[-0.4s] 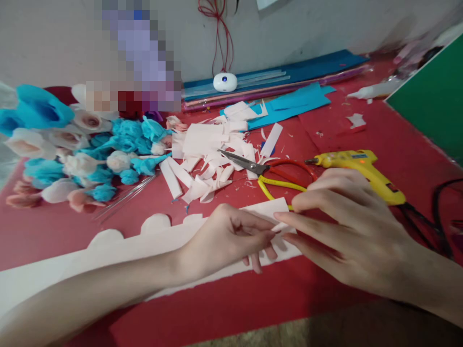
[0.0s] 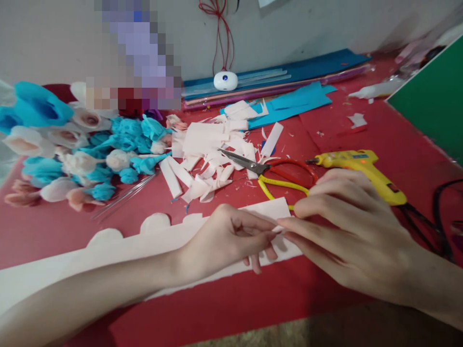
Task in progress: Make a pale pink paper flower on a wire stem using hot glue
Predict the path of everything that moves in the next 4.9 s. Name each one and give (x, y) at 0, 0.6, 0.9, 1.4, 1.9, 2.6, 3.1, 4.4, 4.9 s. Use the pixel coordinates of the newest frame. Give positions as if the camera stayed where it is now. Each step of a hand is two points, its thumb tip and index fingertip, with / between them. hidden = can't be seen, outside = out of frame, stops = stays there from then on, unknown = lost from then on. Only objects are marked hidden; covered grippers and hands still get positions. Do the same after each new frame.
pale pink rolled paper flower bud: (279, 229) (280, 219) (276, 207) (271, 203) (270, 201) (272, 204) stops
left hand: (280, 234)/(290, 239) (275, 229)/(290, 222) (271, 213)/(288, 217) (268, 210)/(280, 222) (265, 210)/(284, 213) (266, 212)/(285, 215) (267, 213)/(289, 217) (268, 212)/(285, 218) (267, 213)/(285, 220)
right hand: (294, 227)/(287, 226) (302, 204)/(302, 208) (303, 199)/(295, 200) (307, 197)/(296, 195) (296, 205)/(284, 208) (306, 227)/(307, 232) (300, 225)/(306, 228) (304, 206)/(299, 196) (301, 209)/(297, 200)

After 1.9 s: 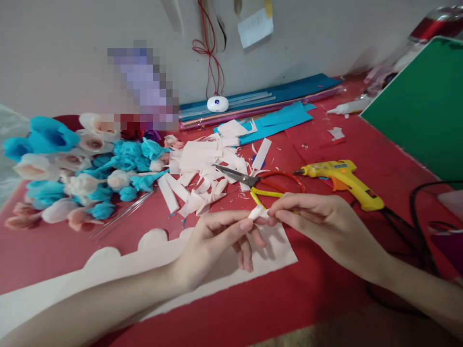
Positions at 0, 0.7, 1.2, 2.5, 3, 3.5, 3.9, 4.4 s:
right hand: (279, 215)/(269, 219) (291, 235)/(288, 239) (284, 234)/(287, 236) (286, 216)/(279, 207) (283, 219)/(277, 211) (281, 230)/(286, 223) (289, 213)/(298, 226) (281, 220)/(291, 221)

